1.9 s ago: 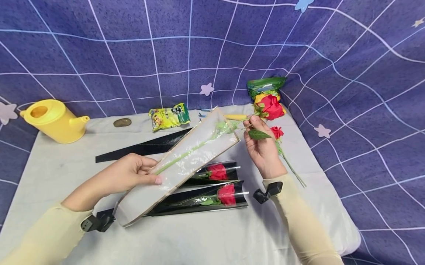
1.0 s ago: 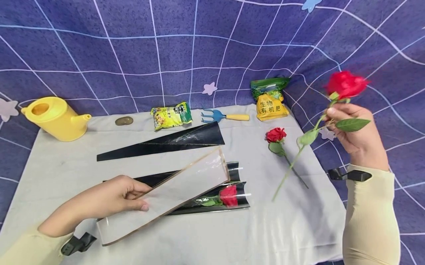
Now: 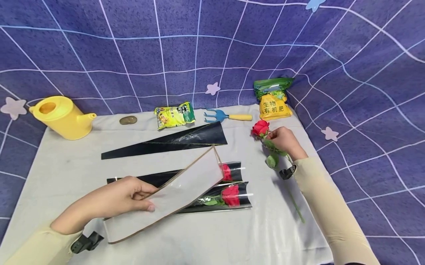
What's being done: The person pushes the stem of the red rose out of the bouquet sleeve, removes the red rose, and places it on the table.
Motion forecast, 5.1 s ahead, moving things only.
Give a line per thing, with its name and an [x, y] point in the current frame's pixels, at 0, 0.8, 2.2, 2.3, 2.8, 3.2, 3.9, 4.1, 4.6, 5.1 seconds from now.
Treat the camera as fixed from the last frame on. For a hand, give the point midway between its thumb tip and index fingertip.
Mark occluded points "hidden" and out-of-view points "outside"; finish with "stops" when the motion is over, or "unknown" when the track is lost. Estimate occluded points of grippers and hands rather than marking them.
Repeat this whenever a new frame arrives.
white translucent bouquet sleeve: [174, 192] [176, 191] [169, 151] stops
black bouquet sleeve: [156, 179] [156, 179] [156, 179] [156, 179] [176, 178] [177, 177] [175, 163] [174, 164] [176, 166] [175, 147]
red rose with leafy stem: [226, 172] [226, 172] [226, 172] [226, 172] [193, 171] [194, 170] [198, 162] [196, 162] [192, 163] [194, 135]
left hand: [150, 207] [154, 204] [110, 152] [123, 156] [166, 180] [166, 180] [163, 164] [163, 164] [164, 167] [158, 152]
right hand: [263, 141] [213, 159] [215, 130] [210, 140] [200, 177] [201, 175] [205, 156] [205, 154] [202, 149] [201, 151]

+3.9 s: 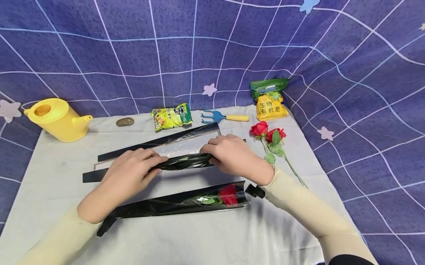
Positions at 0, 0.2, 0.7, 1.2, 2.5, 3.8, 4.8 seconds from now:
black bouquet sleeve: [171, 163] [171, 165] [172, 167] [171, 147] [183, 150] [190, 143] [192, 147]
red rose with leafy stem: [193, 160] [191, 159] [188, 158] [190, 136] [210, 132] [224, 123] [226, 118]
left hand: [160, 165] [160, 165] [161, 168] [155, 153] [164, 166] [167, 164] [171, 165]
right hand: [202, 156] [202, 155] [199, 149] [198, 151] [203, 135] [208, 131] [199, 136]

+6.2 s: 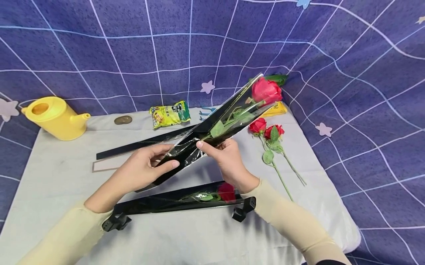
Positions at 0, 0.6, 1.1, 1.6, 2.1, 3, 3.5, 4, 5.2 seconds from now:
black bouquet sleeve: [191, 144] [189, 144] [190, 145] [190, 142] [189, 146] [181, 150] [185, 152] [181, 153] [182, 149]
red rose with leafy stem: [231, 120] [225, 121] [225, 125] [225, 122] [225, 125] [226, 123] [221, 127] [217, 126] [223, 125]
left hand: [173, 158] [171, 161] [175, 159] [173, 158] [178, 158] [164, 164] [174, 157] [169, 158] [171, 151]
right hand: [195, 142] [213, 124] [200, 137] [207, 135] [197, 143] [210, 128] [202, 139] [219, 125] [217, 127]

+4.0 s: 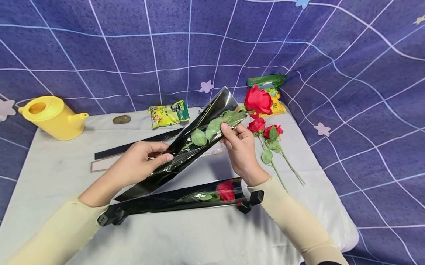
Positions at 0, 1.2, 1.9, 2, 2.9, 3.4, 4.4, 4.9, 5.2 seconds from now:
black bouquet sleeve: [181, 152] [182, 149] [179, 147] [178, 147] [171, 148] [171, 150] [171, 166] [169, 168] [168, 169]
red rose with leafy stem: [216, 126] [224, 124] [215, 126] [213, 127] [208, 129] [212, 134] [269, 133] [271, 150] [262, 153]
left hand: [168, 157] [170, 151] [167, 147] [166, 149] [156, 149] [157, 149] [150, 166] [150, 169] [150, 171]
right hand: [219, 125] [216, 127] [213, 133] [213, 134] [236, 124] [233, 125] [281, 112] [263, 133] [252, 140]

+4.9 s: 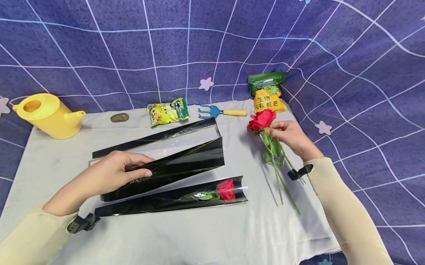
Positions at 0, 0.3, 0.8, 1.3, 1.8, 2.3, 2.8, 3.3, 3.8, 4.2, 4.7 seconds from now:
black bouquet sleeve: [169, 168] [168, 169] [169, 172] [171, 172] [167, 160] [160, 159] stops
red rose with leafy stem: [272, 149] [264, 152] [261, 156] [254, 152] stops
black bouquet sleeve: [173, 200] [173, 200] [173, 200] [173, 200] [173, 200] [173, 200] [173, 200] [173, 200] [171, 200] [167, 195] [161, 193]
red rose with leafy stem: [205, 196] [205, 196] [205, 196] [205, 196] [205, 196] [205, 196] [205, 196] [205, 196] [204, 195] [200, 189] [190, 190]
left hand: [149, 170] [149, 172] [152, 174] [154, 172] [122, 171] [100, 165] [108, 164] [121, 164] [151, 202] [147, 199] [136, 196]
right hand: [264, 131] [253, 138] [251, 142] [223, 146] [215, 143] [211, 147] [212, 147] [209, 145] [205, 189] [206, 181] [193, 183]

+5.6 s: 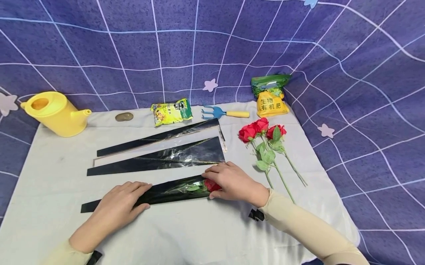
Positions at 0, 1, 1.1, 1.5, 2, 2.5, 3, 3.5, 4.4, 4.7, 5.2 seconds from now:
black bouquet sleeve: [166, 192] [159, 173] [158, 171] [163, 176] [166, 155] [181, 153] [182, 153] [182, 157] [181, 154] stops
red rose with leafy stem: [191, 188] [194, 168] [192, 167] [195, 166] [196, 141] [218, 137] [217, 137] [221, 135] [230, 133] [226, 131] [228, 128]
left hand: [146, 196] [144, 175] [142, 171] [142, 177] [140, 164] [157, 163] [156, 173] [163, 175] [149, 172] [147, 172] [154, 171]
right hand: [201, 185] [211, 164] [210, 162] [211, 157] [207, 164] [200, 142] [198, 141] [190, 147] [203, 139] [210, 133] [201, 136]

